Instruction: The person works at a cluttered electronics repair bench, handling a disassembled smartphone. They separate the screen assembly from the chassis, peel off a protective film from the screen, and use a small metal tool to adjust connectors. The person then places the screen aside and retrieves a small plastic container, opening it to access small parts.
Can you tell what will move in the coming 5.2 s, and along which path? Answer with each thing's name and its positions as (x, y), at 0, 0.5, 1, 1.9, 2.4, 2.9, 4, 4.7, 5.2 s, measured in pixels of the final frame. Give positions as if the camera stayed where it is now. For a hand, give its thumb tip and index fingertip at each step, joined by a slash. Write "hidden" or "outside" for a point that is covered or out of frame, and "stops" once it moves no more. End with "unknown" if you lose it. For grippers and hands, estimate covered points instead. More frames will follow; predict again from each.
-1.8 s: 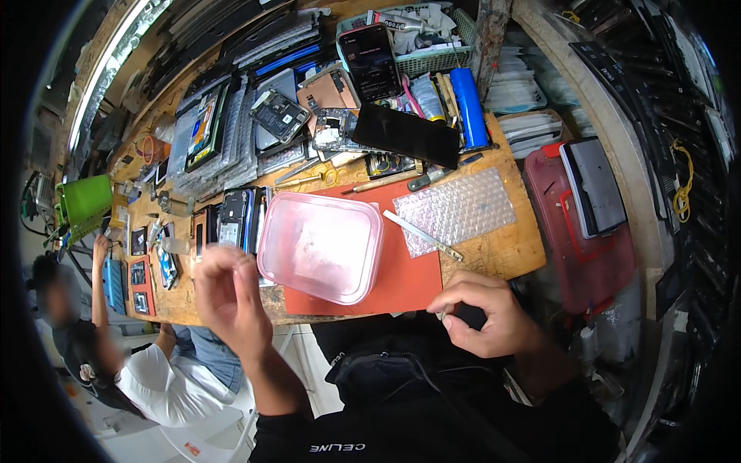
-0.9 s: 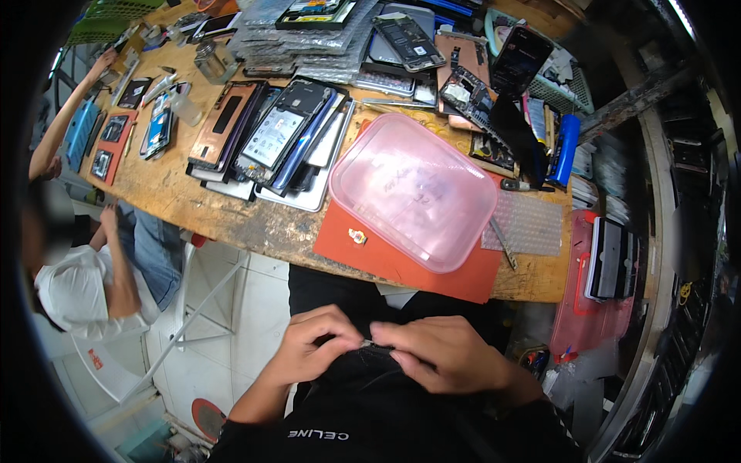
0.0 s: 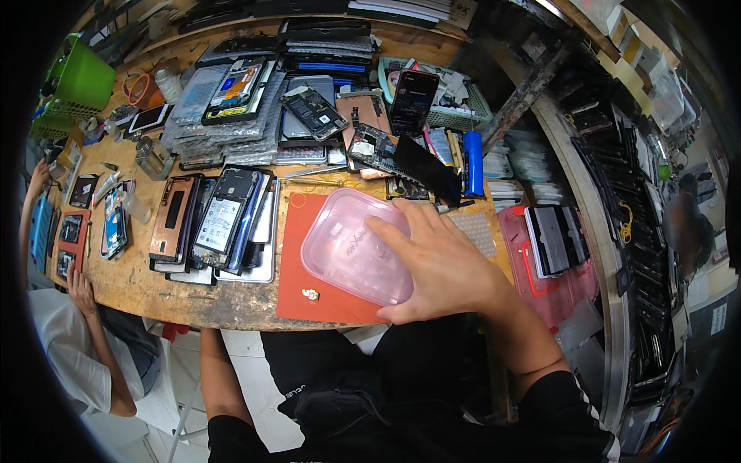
pink translucent container lid: (368, 248) (362, 243) (362, 246) (449, 166) (463, 245) (477, 269) stops
small labeled zip bag: hidden hidden hidden (388, 246) (388, 246) (388, 246) (379, 248) (406, 332) (383, 382)
small gold phone component: (310, 294) (310, 294) (310, 294) (310, 294) (310, 294) hidden (443, 241) hidden hidden
left hand: (211, 286)/(213, 289) (182, 284)/(186, 285) (272, 325)/(207, 260) (345, 305)/(289, 190) (272, 279)/(264, 259) (290, 300)/(285, 295) (355, 232)/(353, 219) (408, 318)/(407, 304) (365, 384)/(366, 374)
right hand: (384, 306)/(375, 218) (382, 302)/(361, 223) (382, 299)/(356, 227) (476, 240)/(423, 158) (459, 289)/(478, 232) (409, 224)/(399, 207) (449, 235)/(441, 228) (419, 311)/(419, 315) (384, 368)/(392, 363)

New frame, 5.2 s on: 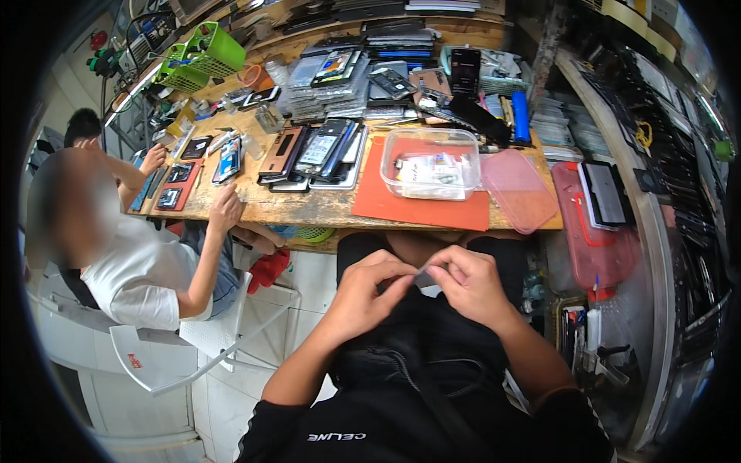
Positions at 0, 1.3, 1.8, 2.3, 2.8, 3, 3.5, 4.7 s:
small labeled zip bag: (425, 279) (441, 267) (450, 257) (447, 260) (433, 253) (451, 257) stops
left hand: (410, 281)/(412, 272) (382, 122)/(385, 116) (229, 147)/(225, 138) (242, 166)/(243, 164) (424, 286)/(444, 260) (427, 283)/(448, 257) (412, 270)/(419, 249) (427, 291)/(427, 251)
right hand: (429, 268)/(436, 262) (444, 284)/(447, 290) (456, 265)/(457, 274) (452, 267)/(454, 276) (437, 265)/(428, 273) (436, 266)/(431, 280) (427, 275)/(429, 271) (431, 287)/(438, 280)

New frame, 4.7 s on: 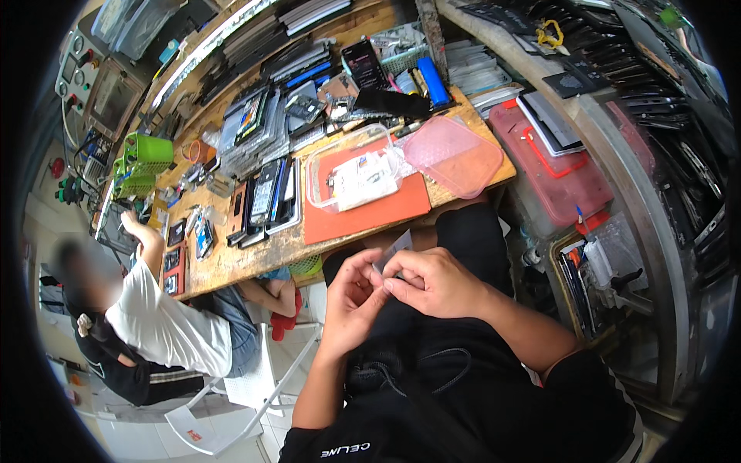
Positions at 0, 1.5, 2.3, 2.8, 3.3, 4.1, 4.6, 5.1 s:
small labeled zip bag: (394, 253) (394, 253) (401, 263) (391, 270) (399, 288) (401, 275) (389, 267) (399, 279)
left hand: (392, 288)/(378, 251) (396, 290)/(386, 251) (396, 290)/(390, 252) (389, 290)/(384, 251) (416, 306)/(403, 262) (419, 285)/(402, 250) (417, 276)/(385, 240) (386, 265)/(385, 263)
right hand: (388, 285)/(394, 276) (398, 286)/(402, 280) (394, 285)/(409, 280) (399, 275)/(415, 275) (412, 283)/(418, 279) (413, 277)/(391, 265) (401, 256)/(401, 245) (394, 271)/(397, 262)

